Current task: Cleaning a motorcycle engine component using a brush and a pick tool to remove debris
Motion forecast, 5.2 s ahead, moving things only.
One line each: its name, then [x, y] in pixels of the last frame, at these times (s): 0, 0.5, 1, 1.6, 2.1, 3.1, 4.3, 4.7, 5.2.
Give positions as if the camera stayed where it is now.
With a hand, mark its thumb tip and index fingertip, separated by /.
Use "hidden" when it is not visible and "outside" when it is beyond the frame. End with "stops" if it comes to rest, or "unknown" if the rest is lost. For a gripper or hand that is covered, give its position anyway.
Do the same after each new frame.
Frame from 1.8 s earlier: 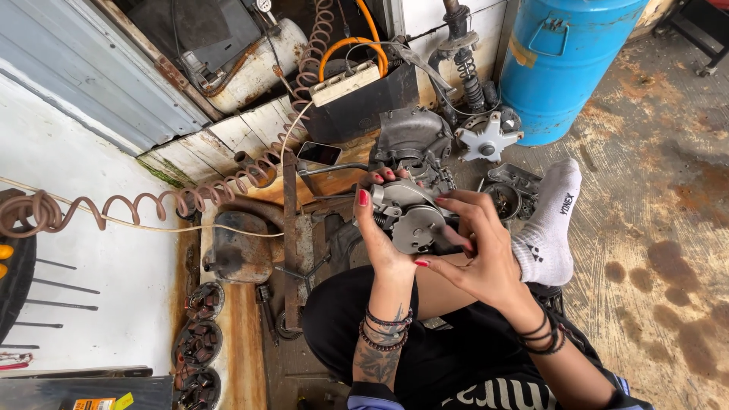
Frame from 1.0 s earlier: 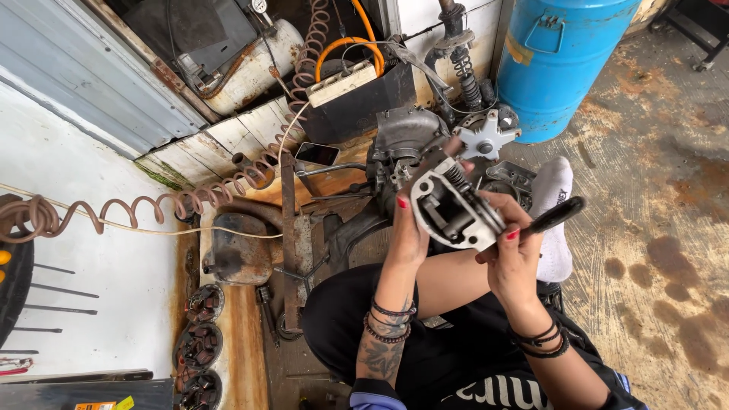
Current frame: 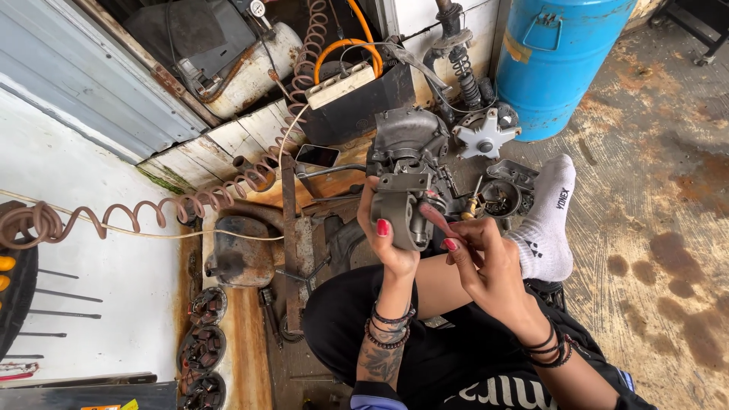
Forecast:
gray metal gear selector housing: [406, 210] [382, 209] [375, 213] [378, 220] [397, 221] [378, 223] [392, 206] [394, 200] [399, 202]
long reddish-handled brush: [447, 229] [438, 231] [445, 245] [437, 263] [452, 252] [441, 254] [453, 247] [456, 239] [452, 241]
left hand: [384, 220]/[372, 180] [345, 223]/[349, 174] [325, 222]/[357, 177] [340, 227]/[374, 192] [364, 227]/[374, 183] [351, 241]/[361, 197] [354, 199]/[367, 168] [345, 192]/[389, 169] [359, 182]/[393, 168]
right hand: [448, 242]/[451, 232] [446, 238]/[442, 232] [451, 252]/[444, 244] [444, 278]/[434, 267] [460, 262]/[444, 246] [456, 265]/[439, 248] [459, 252]/[447, 240] [471, 253]/[467, 216] [460, 256]/[447, 236]

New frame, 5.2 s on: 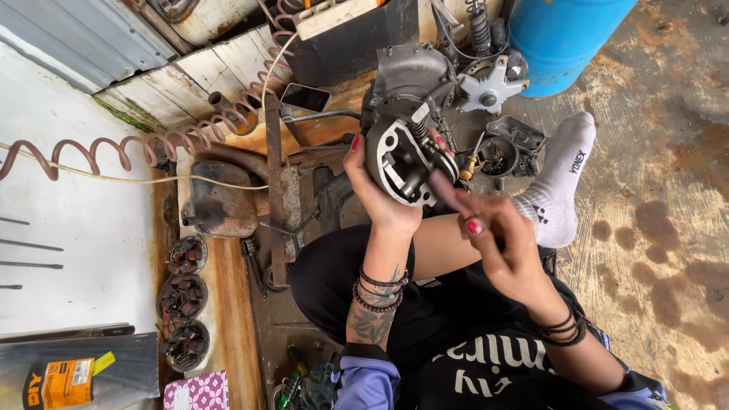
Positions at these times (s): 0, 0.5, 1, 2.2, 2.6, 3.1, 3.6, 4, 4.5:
gray metal gear selector housing: [410, 159] [403, 155] [391, 139] [447, 109] [478, 95] [467, 81] [459, 91] [450, 95] [446, 89]
long reddish-handled brush: [465, 206] [455, 206] [512, 106] [498, 67] [507, 61] [580, 24] [525, 9] [499, 23] [511, 52]
left hand: [365, 132]/[405, 117] [345, 130]/[382, 119] [344, 124]/[398, 109] [424, 81]/[451, 98] [453, 60]/[483, 88] [437, 60]/[467, 69] [433, 65]/[456, 85] [415, 71]/[455, 83] [426, 59]/[431, 86]
right hand: [472, 224]/[460, 200] [466, 217]/[455, 198] [515, 108]/[505, 100] [508, 68]/[495, 60] [521, 69]/[502, 51] [586, 16]/[563, 32] [508, 16]/[491, 36] [491, 24]/[473, 56] [497, 52]/[474, 74]

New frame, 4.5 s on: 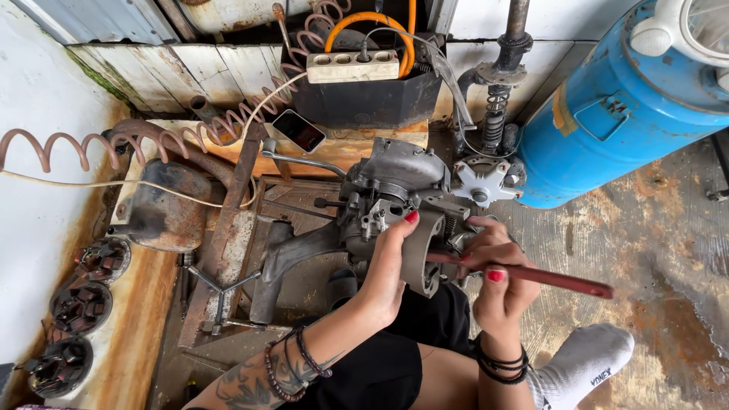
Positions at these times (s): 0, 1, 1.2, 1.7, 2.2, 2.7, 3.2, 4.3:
gray metal gear selector housing: [433, 245] [458, 258] [454, 253] [461, 257] [451, 254] [459, 261] [436, 244] [434, 239]
long reddish-handled brush: [513, 271] [542, 296] [528, 291] [556, 294] [544, 295] [541, 328] [551, 326] [511, 319]
left hand: [420, 212]/[420, 224] [438, 219]/[466, 233] [443, 214]/[445, 227] [444, 223]/[444, 217] [446, 237]/[439, 243] [455, 253]/[441, 257] [415, 229]/[414, 202] [411, 229]/[408, 201]
right hand: [497, 270]/[465, 263] [523, 294]/[505, 272] [496, 288]/[475, 267] [547, 294]/[526, 272] [528, 300]/[498, 280] [511, 313]/[499, 296] [558, 323]/[531, 310] [503, 321]/[490, 301]

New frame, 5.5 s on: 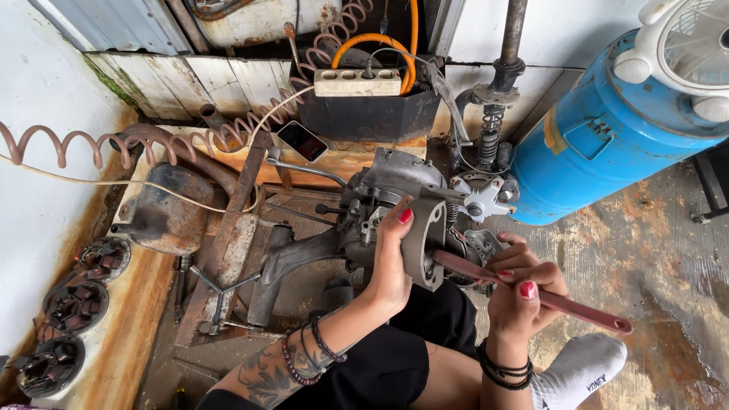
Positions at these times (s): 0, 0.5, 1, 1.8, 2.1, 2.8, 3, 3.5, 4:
gray metal gear selector housing: [429, 237] [430, 237] [436, 241] [437, 240] [439, 243] [426, 234] [434, 239] [439, 245] [440, 250]
long reddish-handled brush: [526, 292] [528, 293] [527, 288] [539, 294] [546, 287] [471, 309] [470, 307] [474, 313] [490, 322]
left hand: [410, 216]/[426, 204] [410, 210]/[427, 208] [414, 211]/[441, 212] [418, 212]/[432, 212] [418, 212]/[444, 212] [393, 207]/[436, 211] [407, 215]/[432, 209] [412, 231]/[418, 205] [420, 233]/[429, 235]
right hand: [527, 280]/[513, 287] [522, 282]/[510, 287] [525, 281]/[515, 289] [539, 285]/[524, 291] [551, 278]/[537, 288] [466, 297]/[468, 301] [464, 292]/[467, 295] [467, 292]/[469, 297] [468, 299]/[474, 300]

